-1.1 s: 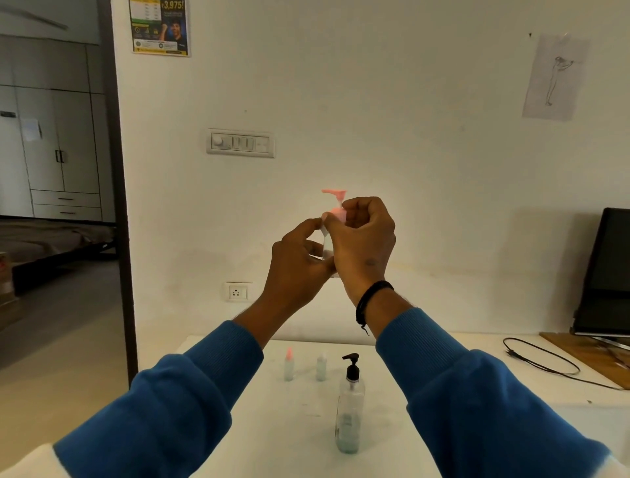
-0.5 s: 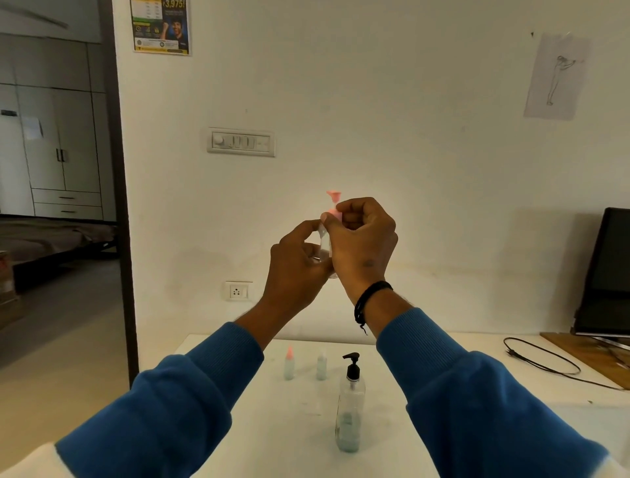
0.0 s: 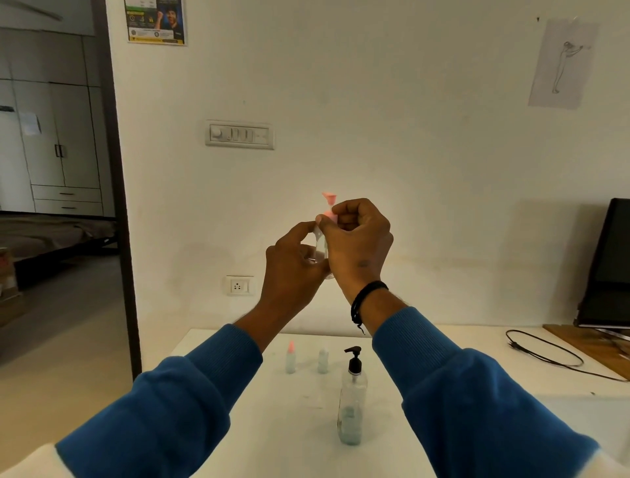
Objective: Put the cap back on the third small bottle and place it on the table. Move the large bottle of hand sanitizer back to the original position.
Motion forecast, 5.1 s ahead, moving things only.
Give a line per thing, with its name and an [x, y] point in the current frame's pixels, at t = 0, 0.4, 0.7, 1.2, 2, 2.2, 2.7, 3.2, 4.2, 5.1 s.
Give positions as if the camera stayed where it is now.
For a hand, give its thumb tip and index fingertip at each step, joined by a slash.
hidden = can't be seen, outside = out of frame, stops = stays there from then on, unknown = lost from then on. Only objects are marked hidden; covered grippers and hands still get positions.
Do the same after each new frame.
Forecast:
small clear bottle with pink pump: [325, 238] [314, 255] [301, 289] [279, 352] [265, 354] stops
large sanitizer bottle with black pump: [351, 402] [351, 402] [351, 402] [351, 402] [351, 402] [351, 402] [351, 402] [351, 402] [354, 391] [362, 352]
left hand: [335, 255]/[323, 226] [329, 276]/[308, 251] [313, 303]/[297, 298] [288, 364]/[279, 358] [265, 362]/[261, 358] [262, 362]/[260, 359] [272, 368]/[257, 361] [292, 366]/[292, 379] [363, 411]/[349, 397] [362, 373]/[356, 363]
right hand: [321, 210]/[335, 208] [315, 239]/[326, 233] [301, 276]/[309, 268] [279, 343]/[280, 338] [267, 345]/[264, 344] [266, 347]/[264, 344] [271, 350]/[279, 345] [304, 369]/[298, 366] [365, 385]/[360, 388] [366, 375]/[362, 367]

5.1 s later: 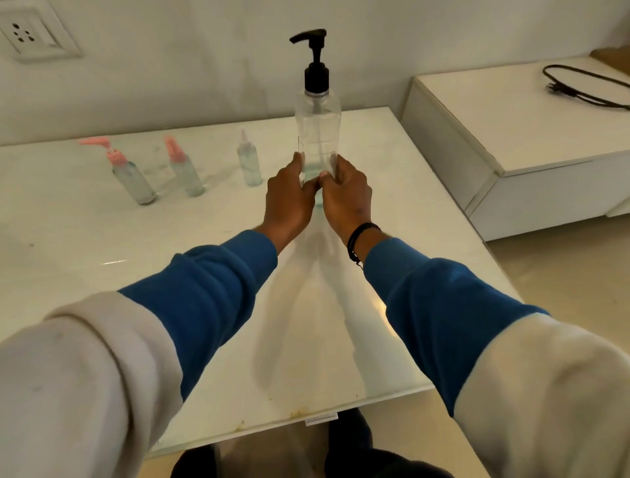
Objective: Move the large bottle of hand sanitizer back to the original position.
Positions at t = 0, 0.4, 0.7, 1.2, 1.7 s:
left hand: [321, 172]/[309, 156] [318, 165]/[309, 153] [315, 163]/[311, 154] [315, 161]/[307, 148] [311, 165]/[302, 161]
right hand: [328, 176]/[321, 162] [326, 171]/[318, 157] [324, 167]/[323, 150] [324, 166]/[325, 148] [318, 163]/[334, 149]

